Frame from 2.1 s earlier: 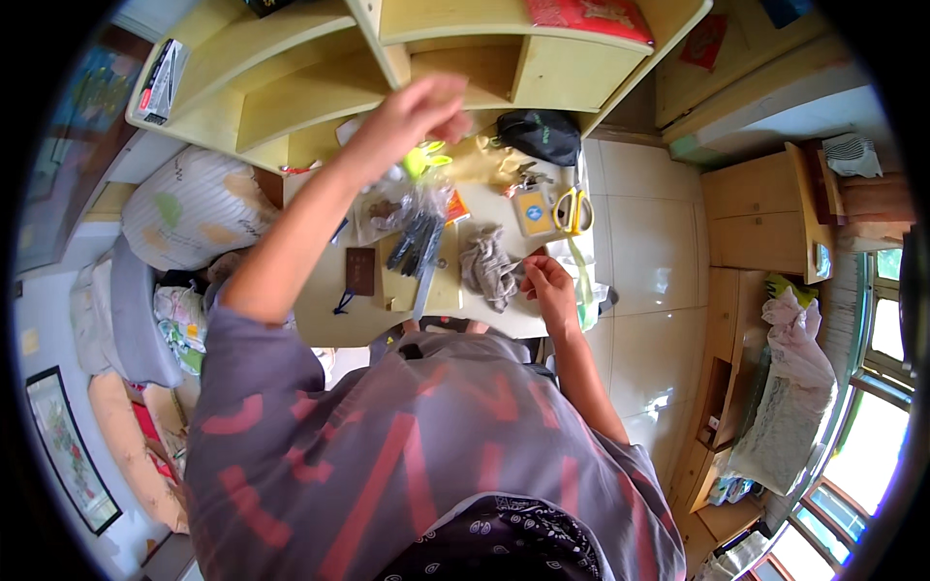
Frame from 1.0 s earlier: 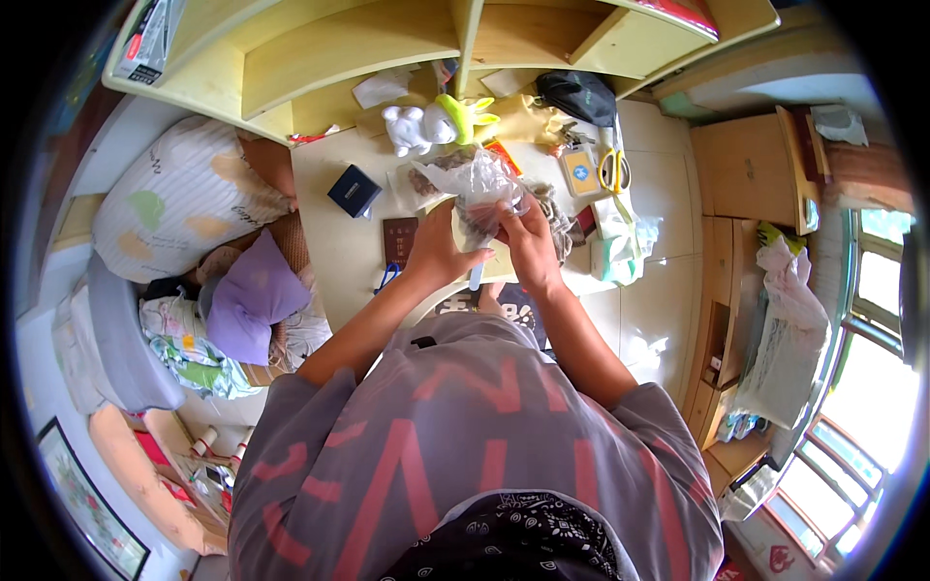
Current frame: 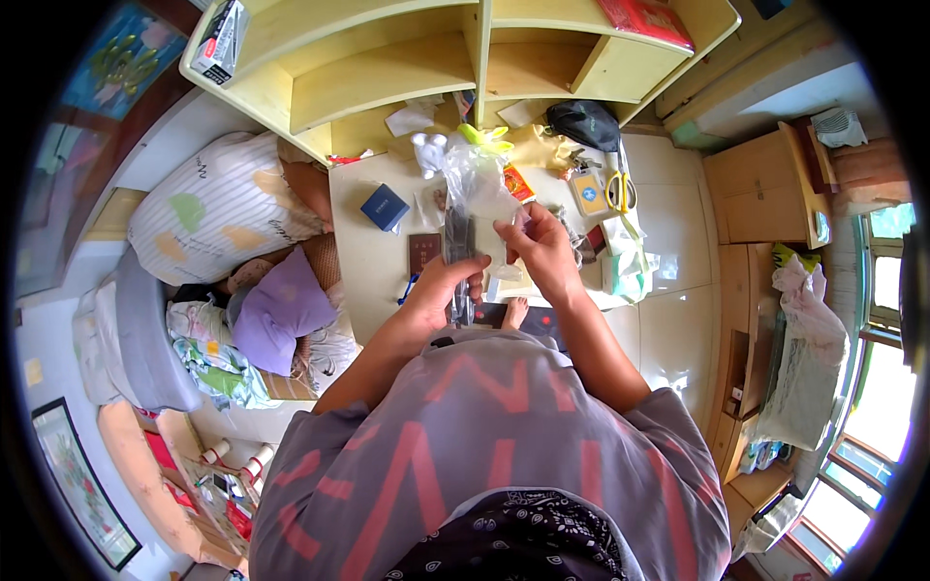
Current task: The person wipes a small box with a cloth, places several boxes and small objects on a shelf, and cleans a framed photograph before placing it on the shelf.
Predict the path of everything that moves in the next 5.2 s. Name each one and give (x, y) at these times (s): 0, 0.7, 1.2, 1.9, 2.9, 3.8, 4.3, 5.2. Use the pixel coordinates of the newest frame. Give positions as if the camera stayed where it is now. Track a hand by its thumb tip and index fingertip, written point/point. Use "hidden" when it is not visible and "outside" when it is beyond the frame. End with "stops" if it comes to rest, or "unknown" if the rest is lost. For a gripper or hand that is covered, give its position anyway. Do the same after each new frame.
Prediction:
clear plastic bag of black pens: (462, 237) (479, 246) (478, 289) (472, 279) (559, 61) (564, 60) (556, 54) (556, 54)
small orange-red box: (517, 184) (517, 184) (517, 184) (517, 184) (517, 184) (517, 184) (517, 184) (521, 214)
left hand: (482, 260)/(480, 265) (481, 306)/(465, 312) (457, 306)/(466, 285) (460, 303)/(461, 274) (473, 271)/(470, 268) (444, 276)/(445, 274) (461, 289)/(460, 287) (524, 224)/(517, 214)
right hand: (498, 227)/(507, 231) (510, 270)/(496, 241) (504, 312)/(502, 291) (483, 293)/(486, 286) (568, 51)/(550, 58) (562, 22)/(553, 30) (544, 190)/(551, 183) (532, 245)/(556, 210)

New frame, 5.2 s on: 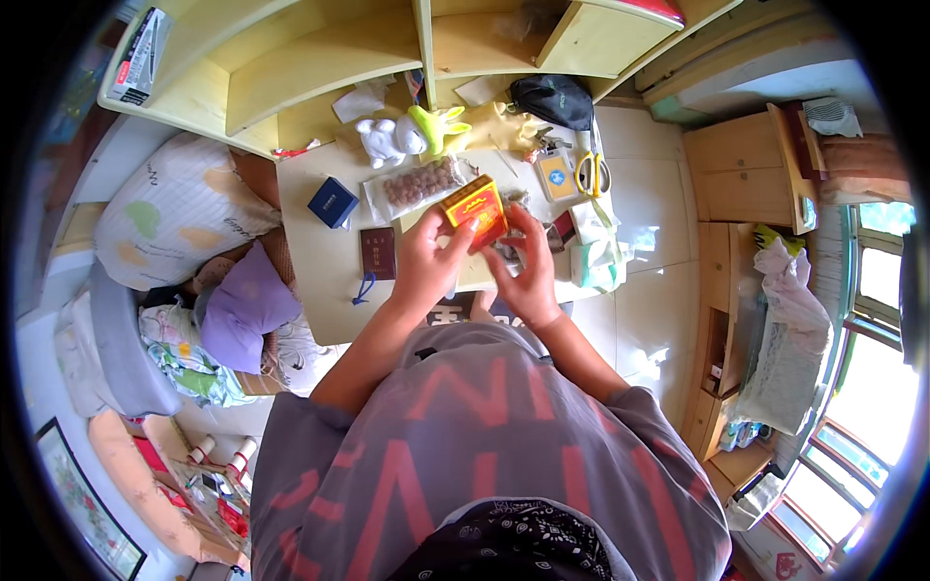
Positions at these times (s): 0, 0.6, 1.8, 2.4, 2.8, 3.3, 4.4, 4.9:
small orange-red box: (475, 212) (462, 198) (372, 67) (401, 24) (405, 31) (409, 26) (194, 79) (165, 18)
left hand: (476, 226)/(469, 214) (399, 209)/(411, 212) (378, 75)/(350, 63) (394, 47)/(386, 32) (395, 38)/(394, 20) (406, 33)/(406, 20) (183, 110)/(170, 93) (164, 44)/(158, 24)
right hand: (487, 247)/(515, 207) (483, 207)/(482, 220) (418, 157)/(408, 155) (480, 262)/(474, 258) (487, 263)/(481, 260) (498, 272)/(492, 267) (481, 271)/(476, 267) (487, 260)/(480, 256)

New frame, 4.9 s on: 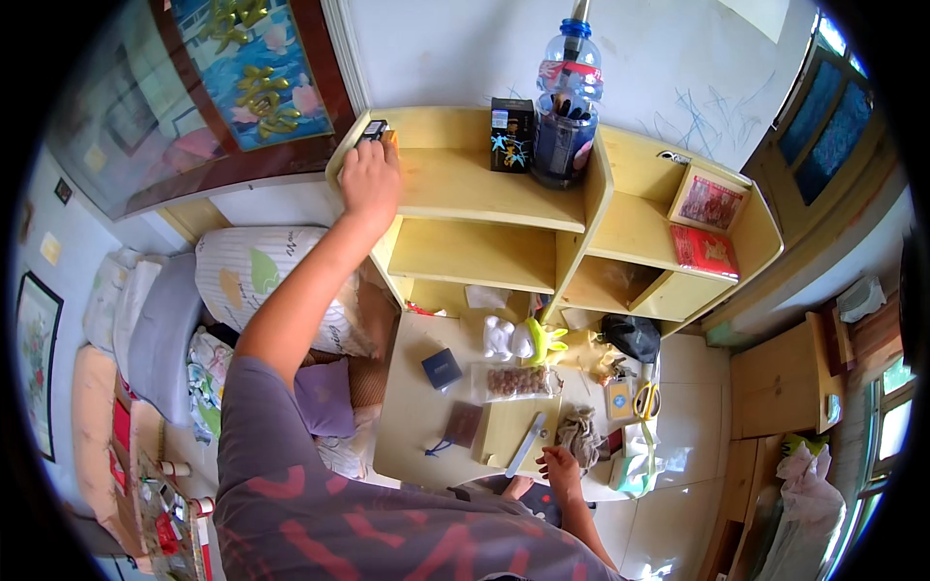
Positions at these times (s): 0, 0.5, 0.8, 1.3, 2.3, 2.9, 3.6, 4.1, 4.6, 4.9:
dark blue square box: (442, 369) (442, 369) (442, 369) (443, 367) (463, 306) (422, 151) stops
maroon certificate booklet: (462, 424) (462, 424) (462, 424) (462, 424) (462, 424) (462, 424) (462, 424) (461, 423) (449, 410) (445, 390)
left hand: (385, 169)/(386, 144) (386, 169)/(393, 137) (419, 358)/(420, 354) (441, 384)/(428, 353) (427, 428)/(411, 391) (383, 447)/(379, 435) (424, 451)/(426, 435) (458, 442)/(436, 426) (442, 418)/(440, 417) (434, 397)/(434, 397)
right hand: (548, 455)/(543, 451) (548, 454)/(543, 452) (554, 462)/(549, 462) (534, 479)/(530, 479) (487, 308)/(495, 300) (435, 169)/(457, 143) (622, 466)/(619, 464) (548, 479)/(546, 478) (560, 468)/(556, 465) (551, 462)/(547, 461)

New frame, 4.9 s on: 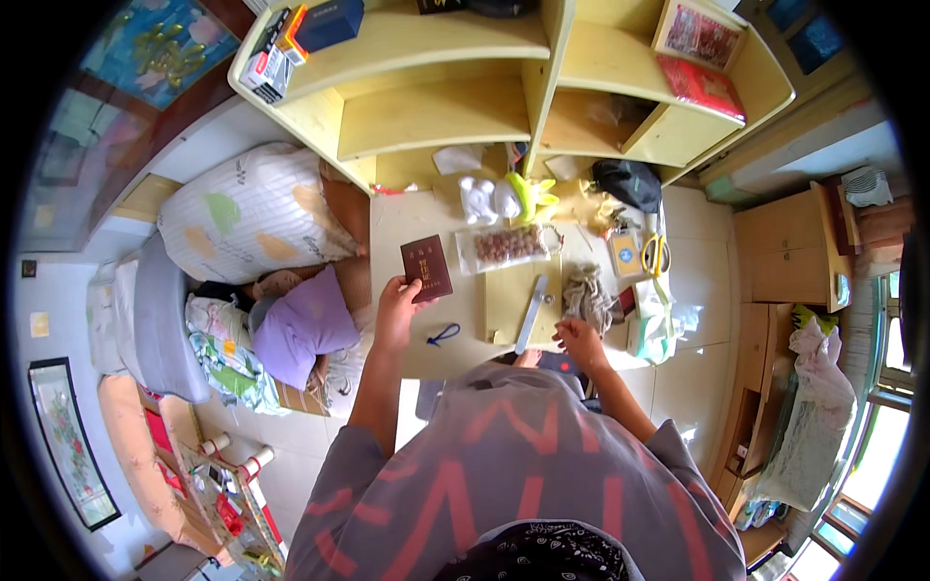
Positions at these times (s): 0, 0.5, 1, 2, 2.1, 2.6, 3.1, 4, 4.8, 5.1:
maroon certificate booklet: (426, 269) (485, 242) (420, 174) (361, 91) (367, 96) (302, 77) (247, 98) (262, 65) hidden hidden
left hand: (415, 280)/(417, 280) (477, 262)/(476, 253) (407, 196)/(406, 183) (357, 119)/(351, 99) (362, 126)/(354, 103) (256, 143)/(251, 126) (241, 164)/(242, 141) (270, 99)/(231, 98) (256, 85)/(251, 62) (263, 74)/(232, 55)
right hand: (559, 328)/(555, 327) (558, 329)/(554, 328) (560, 338)/(560, 335) (452, 153)/(444, 160) (413, 118)/(408, 128) (341, 87)/(334, 97) (269, 134)/(260, 133) (314, 124)/(300, 121) (467, 257)/(458, 254) (494, 292)/(485, 290)

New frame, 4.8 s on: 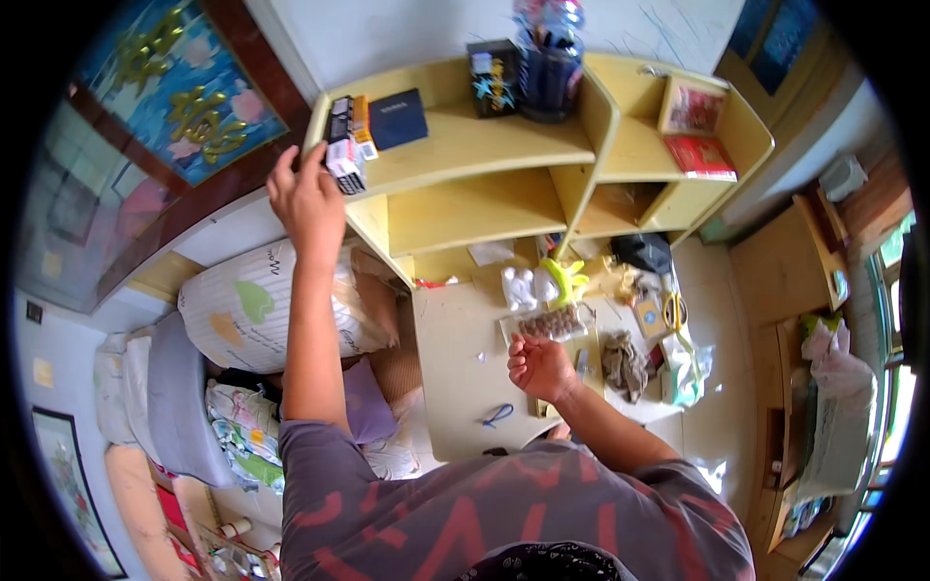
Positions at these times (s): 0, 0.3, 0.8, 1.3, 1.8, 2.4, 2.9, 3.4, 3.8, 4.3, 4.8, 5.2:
yellow card holder with keys and pink strap: (648, 317) (648, 317) (648, 317) (648, 317) (648, 317) (656, 305) (714, 359) (661, 390) (634, 415) (619, 412) (638, 423) (622, 457)
left hand: (326, 172)/(320, 147) (330, 161)/(297, 135) (493, 408)/(494, 393) (534, 432)/(530, 414) (553, 449)/(547, 432) (564, 441)/(557, 426) (671, 366)/(664, 334) (632, 373)/(646, 371) (605, 390)/(619, 390) (575, 376)/(593, 404) (614, 409)/(620, 386) (609, 397)/(608, 411)
right hand: (526, 337)/(519, 335) (549, 365)/(541, 365) (621, 380)/(621, 383) (647, 354)/(644, 348) (647, 349)/(644, 343) (657, 292)/(659, 294) (692, 329)/(675, 322) (688, 351)/(640, 363) (652, 374)/(640, 372) (641, 374)/(631, 377) (639, 374)/(633, 394) (642, 366)/(647, 387)

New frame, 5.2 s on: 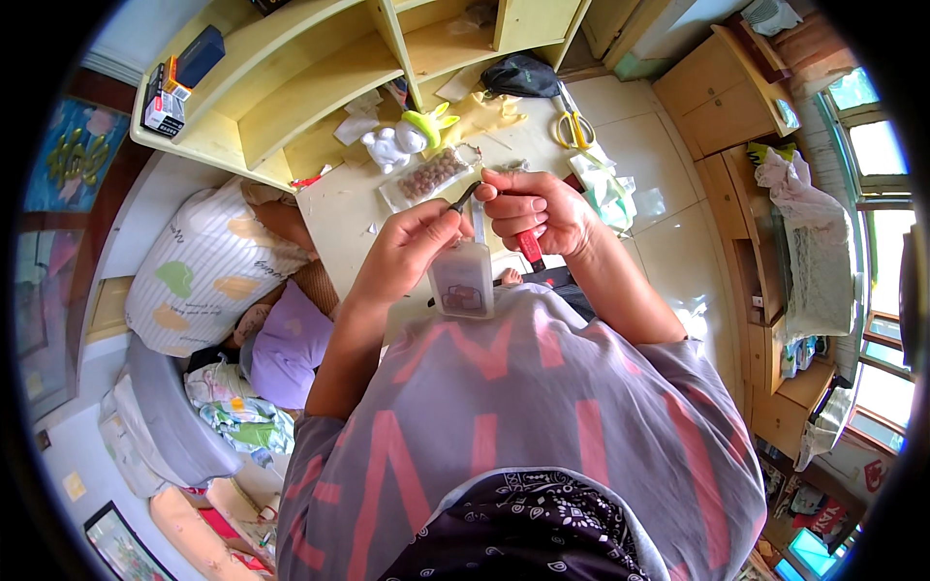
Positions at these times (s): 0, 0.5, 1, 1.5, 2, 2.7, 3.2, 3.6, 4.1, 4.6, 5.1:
yellow card holder with keys and pink strap: (464, 277) (475, 286) (462, 243) (464, 237) (480, 219) (435, 180) (437, 190) (436, 195) (425, 197) (421, 226) (384, 221)
left hand: (452, 216)/(464, 235) (450, 208)/(460, 221) (397, 189)/(420, 196) (389, 201)/(410, 183) (422, 194)/(428, 194) (362, 171)/(381, 182) (364, 187)/(380, 199) (353, 193)/(373, 206) (332, 194)/(354, 205) (317, 199)/(341, 200) (329, 192)/(352, 194)
right hand: (488, 171)/(497, 191) (488, 166)/(495, 194) (464, 223)/(461, 214) (462, 210)/(450, 227) (473, 209)/(466, 239) (494, 163)/(449, 189) (490, 175)/(467, 195) (488, 185)/(465, 200) (485, 199)/(465, 202) (485, 227)/(471, 230) (482, 205)/(470, 189)

